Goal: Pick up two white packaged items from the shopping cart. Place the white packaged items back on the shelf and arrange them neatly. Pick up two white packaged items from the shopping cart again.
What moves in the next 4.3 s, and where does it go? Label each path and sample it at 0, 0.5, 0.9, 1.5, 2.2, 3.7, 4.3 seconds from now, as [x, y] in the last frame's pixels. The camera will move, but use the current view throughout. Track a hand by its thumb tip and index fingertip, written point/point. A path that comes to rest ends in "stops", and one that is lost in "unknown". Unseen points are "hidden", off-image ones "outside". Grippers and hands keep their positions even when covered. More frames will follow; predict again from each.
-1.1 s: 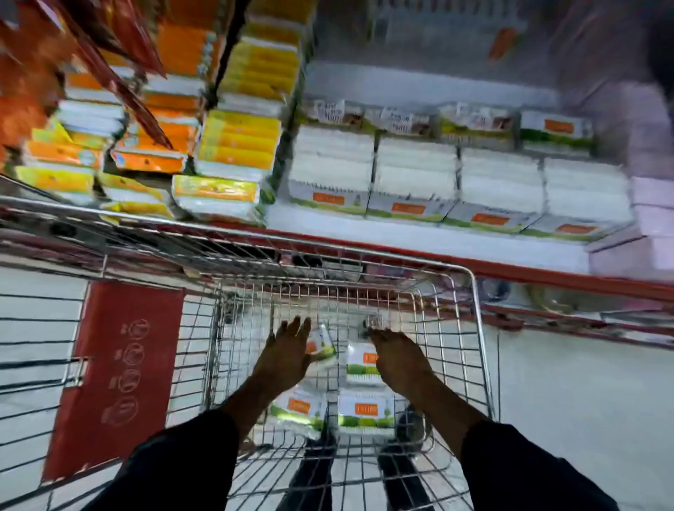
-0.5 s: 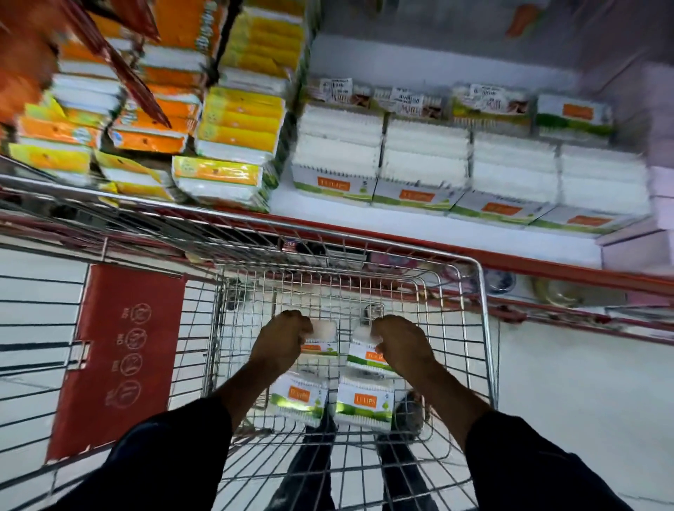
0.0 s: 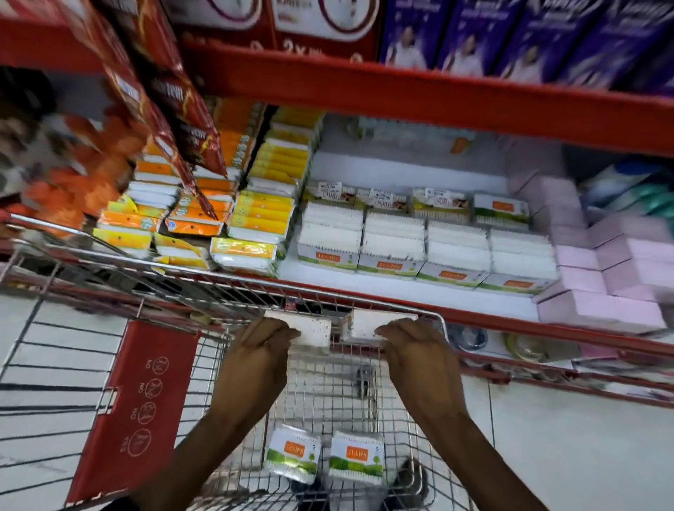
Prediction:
white Tulips cotton swab pack: [300, 330] [326, 260] [327, 264] [329, 268] [330, 268] [323, 267] [323, 267]
white Tulips cotton swab pack: [377, 327] [392, 270] stops
left hand: [276, 352]/[294, 335] [302, 279]/[318, 261] [300, 282]/[320, 265] [304, 280]/[325, 264] [305, 279]/[325, 263] [314, 410]/[309, 361] [277, 459]/[291, 438]
right hand: [400, 365]/[381, 339] [415, 297]/[397, 275] [415, 300]/[393, 286] [408, 295]/[388, 279] [404, 287]/[385, 272] [352, 413]/[358, 362] [364, 450]/[355, 428]

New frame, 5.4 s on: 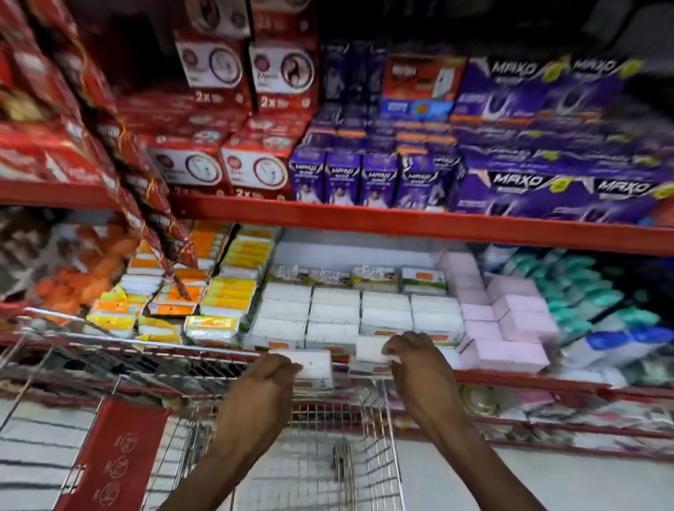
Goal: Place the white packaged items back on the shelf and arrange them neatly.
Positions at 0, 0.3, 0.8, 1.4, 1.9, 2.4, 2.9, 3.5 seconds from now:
white Tulips cotton swab pack: [304, 370] [382, 341] [425, 331] [412, 335] [409, 339] [403, 340] [399, 342] [394, 343]
white Tulips cotton swab pack: [379, 356] [438, 337] [459, 338] [451, 341] [448, 344] stops
left hand: [284, 388]/[297, 373] [350, 362]/[363, 345] [386, 351]/[401, 338] [378, 359]/[394, 347] [377, 359]/[394, 348] [372, 364]/[389, 347] [364, 372]/[388, 347] [287, 370]/[298, 338]
right hand: [399, 375]/[384, 356] [455, 354]/[440, 334] [474, 361]/[457, 341] [463, 356]/[442, 338] [455, 359]/[440, 340] [456, 351]/[434, 330] [452, 348]/[437, 332] [361, 359]/[349, 324]

